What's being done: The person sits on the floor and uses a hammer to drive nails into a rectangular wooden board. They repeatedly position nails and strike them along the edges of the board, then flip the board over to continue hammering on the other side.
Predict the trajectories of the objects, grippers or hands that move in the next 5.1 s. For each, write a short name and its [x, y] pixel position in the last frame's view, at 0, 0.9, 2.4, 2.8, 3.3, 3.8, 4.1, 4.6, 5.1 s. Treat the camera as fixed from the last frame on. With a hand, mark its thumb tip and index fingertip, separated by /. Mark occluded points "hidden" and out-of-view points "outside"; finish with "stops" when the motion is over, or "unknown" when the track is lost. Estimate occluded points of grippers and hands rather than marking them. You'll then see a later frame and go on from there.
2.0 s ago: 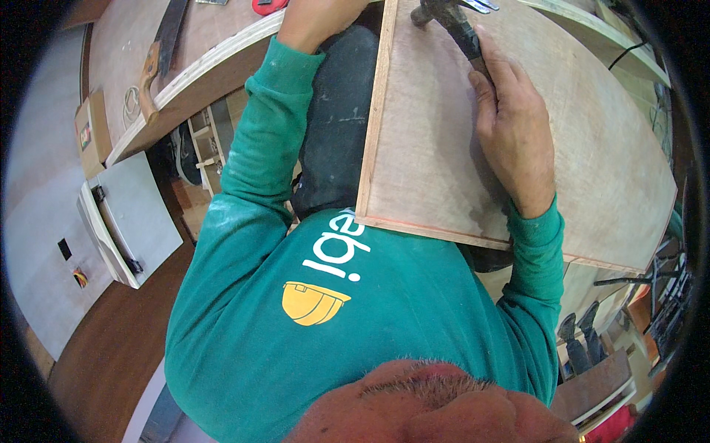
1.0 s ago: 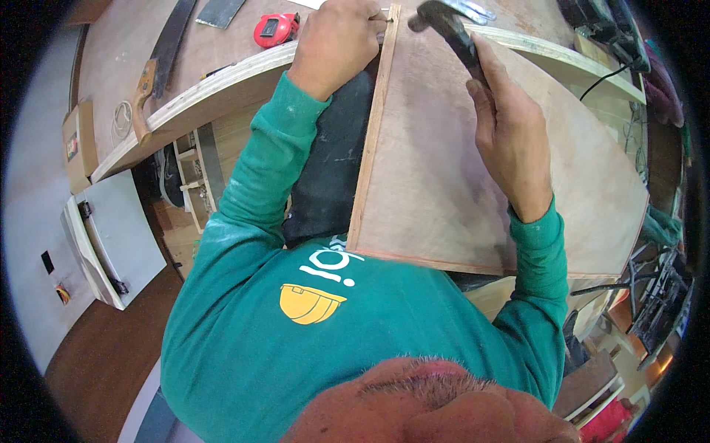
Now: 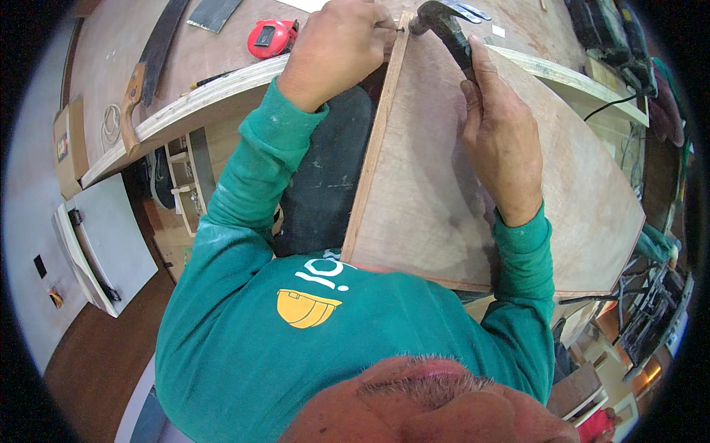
claw hammer: [460, 51] [468, 49] [466, 47] [467, 46] [496, 38] [484, 39] [480, 32] [483, 42] [479, 48]
small metal nail: [395, 29] [399, 27] [405, 26] [404, 26] [403, 25] [404, 25] [404, 27] [400, 15] [400, 24]
right hand: [471, 90]/[474, 45] [479, 87]/[480, 40] [480, 87]/[480, 42] [484, 85]/[482, 38] [510, 81]/[534, 30] [485, 77]/[489, 25] [492, 81]/[487, 30] [493, 81]/[493, 30] [485, 80]/[482, 37]

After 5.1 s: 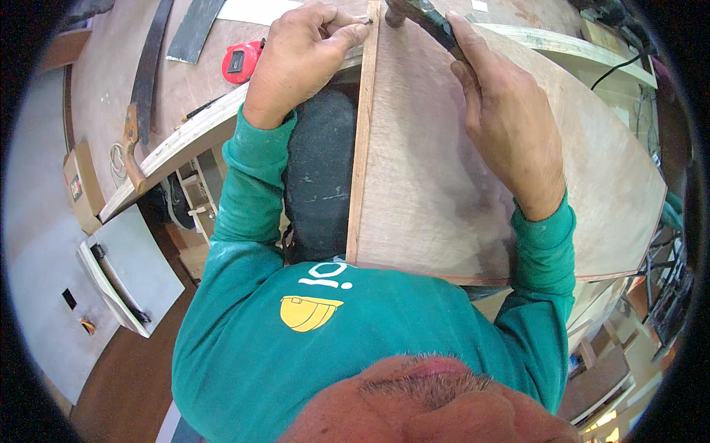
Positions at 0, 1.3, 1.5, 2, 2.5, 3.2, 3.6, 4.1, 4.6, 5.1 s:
claw hammer: [443, 32] [449, 16] [469, 16] [465, 15] outside outside outside stops
rectangular plywood board with edge trim: [484, 164] [484, 164] [484, 164] [493, 164] [506, 174] [497, 200] [477, 184] [613, 201] [653, 89] [645, 55]
small metal nail: [365, 21] [370, 21] outside [253, 5] [253, 5] hidden hidden hidden hidden hidden
left hand: [365, 31]/[359, 27] [363, 29]/[359, 27] [337, 13]/[332, 5] [380, 12]/[370, 22] outside/[363, 14] [301, 32]/[330, 38] [286, 20]/[313, 18] outside outside outside
right hand: [463, 65]/[449, 17] [471, 66]/[462, 13] [486, 56]/[489, 15] [484, 47]/[490, 28] [502, 30]/[509, 6] outside [465, 298]/[461, 255] [594, 316]/[613, 294] unknown

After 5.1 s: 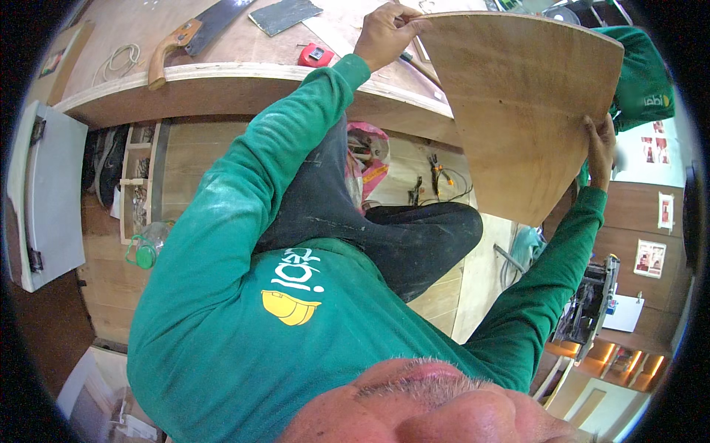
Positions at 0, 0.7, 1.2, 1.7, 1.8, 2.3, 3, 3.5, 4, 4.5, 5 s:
rectangular plywood board with edge trim: [524, 109] [526, 112] [476, 120] [457, 136] [451, 131] [466, 113] [474, 132] [454, 135] [432, 163] [433, 147] [434, 169]
left hand: [428, 21]/[422, 18] [435, 67]/[430, 61] [353, 116]/[348, 121] [340, 118]/[339, 117] [339, 122]/[339, 118] [385, 72]/[374, 62] [303, 69]/[287, 63] [307, 21]/[294, 22] [318, 35]/[322, 43] [324, 53]/[326, 32] [349, 47]/[351, 39]
right hand: [589, 116]/[591, 105] [595, 102]/[593, 89] [509, 64]/[508, 58] [379, 150]/[393, 122] [376, 158]/[391, 129] [463, 99]/[487, 81] [490, 116]/[494, 108] [479, 115]/[481, 118] [512, 128]/[510, 119] [501, 164]/[497, 164] [497, 170]/[494, 172]

